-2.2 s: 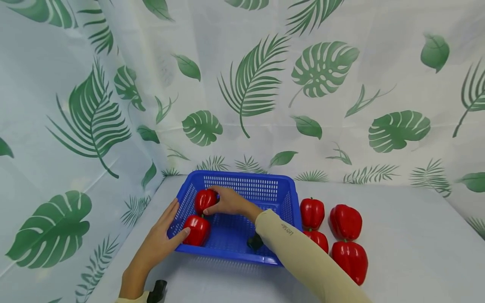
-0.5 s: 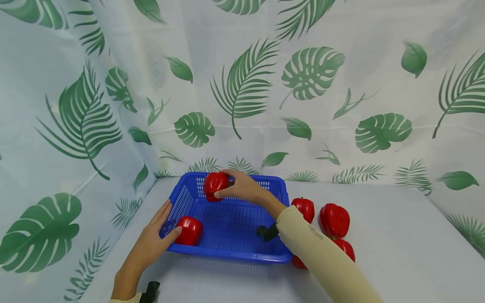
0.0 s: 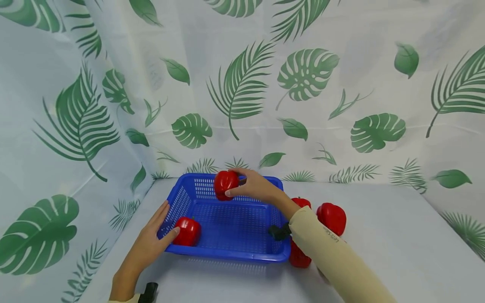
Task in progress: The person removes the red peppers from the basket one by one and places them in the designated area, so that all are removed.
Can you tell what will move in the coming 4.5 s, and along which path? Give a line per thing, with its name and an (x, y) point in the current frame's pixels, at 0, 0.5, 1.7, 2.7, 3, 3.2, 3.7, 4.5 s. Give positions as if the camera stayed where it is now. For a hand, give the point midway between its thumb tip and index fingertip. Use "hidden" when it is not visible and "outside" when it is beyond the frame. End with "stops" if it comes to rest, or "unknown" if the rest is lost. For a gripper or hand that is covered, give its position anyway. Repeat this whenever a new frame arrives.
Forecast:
red bell pepper: (226, 185) (237, 182) (278, 183) (312, 186) (320, 189) (328, 191) (343, 196) (361, 209)
right hand: (236, 182) (247, 179) (287, 179) (322, 183) (330, 187) (338, 189) (353, 194) (372, 205)

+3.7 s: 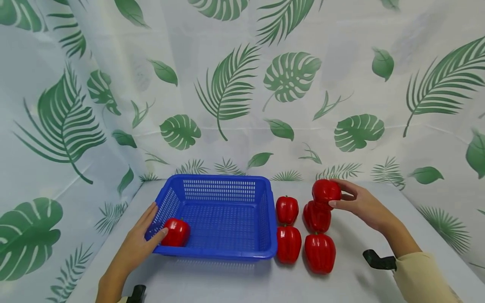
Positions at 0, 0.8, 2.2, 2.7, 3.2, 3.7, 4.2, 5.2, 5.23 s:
red bell pepper: (326, 193) (343, 205) (344, 221) stops
right hand: (337, 191) (354, 202) (353, 218) (356, 206) (351, 191) (330, 182) (311, 180) (273, 177) (272, 177)

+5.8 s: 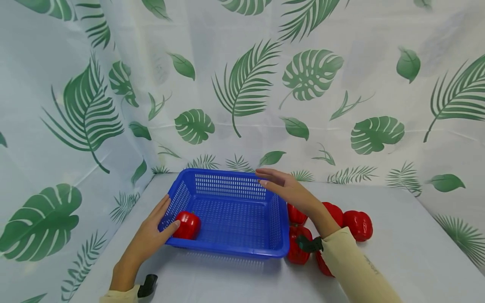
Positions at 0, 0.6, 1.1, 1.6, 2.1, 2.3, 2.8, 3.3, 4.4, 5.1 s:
right hand: (267, 177) (254, 175) (237, 175) (221, 180) (205, 184) (200, 188) (197, 199) (197, 206) (192, 218) (190, 221)

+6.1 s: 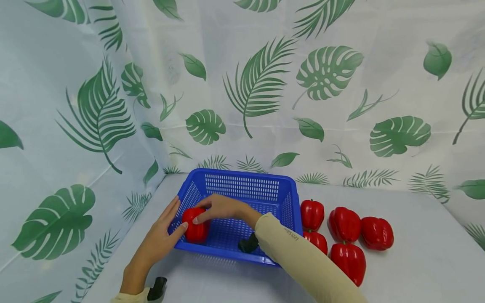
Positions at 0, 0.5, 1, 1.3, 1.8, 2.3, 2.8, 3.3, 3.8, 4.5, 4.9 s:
red bell pepper: (196, 225) (198, 215) (202, 206) (208, 204) (216, 202) (225, 200) (234, 198) (244, 196) (255, 195) (275, 195) (288, 196)
right hand: (202, 216) (205, 206) (210, 198) (215, 195) (223, 192) (232, 189) (242, 187) (251, 186) (263, 183) (284, 183) (299, 186)

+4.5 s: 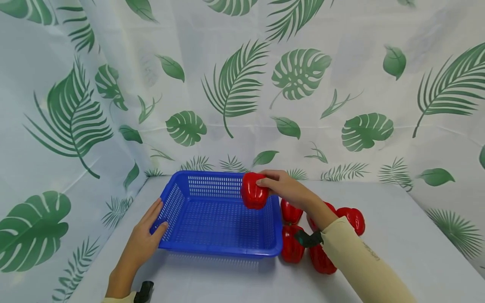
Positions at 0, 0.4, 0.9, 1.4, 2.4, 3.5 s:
red bell pepper: (255, 191) (268, 192) (284, 194) (298, 198) (329, 213) hidden
right hand: (263, 180) (278, 182) (295, 181) (309, 185) (339, 202) unknown

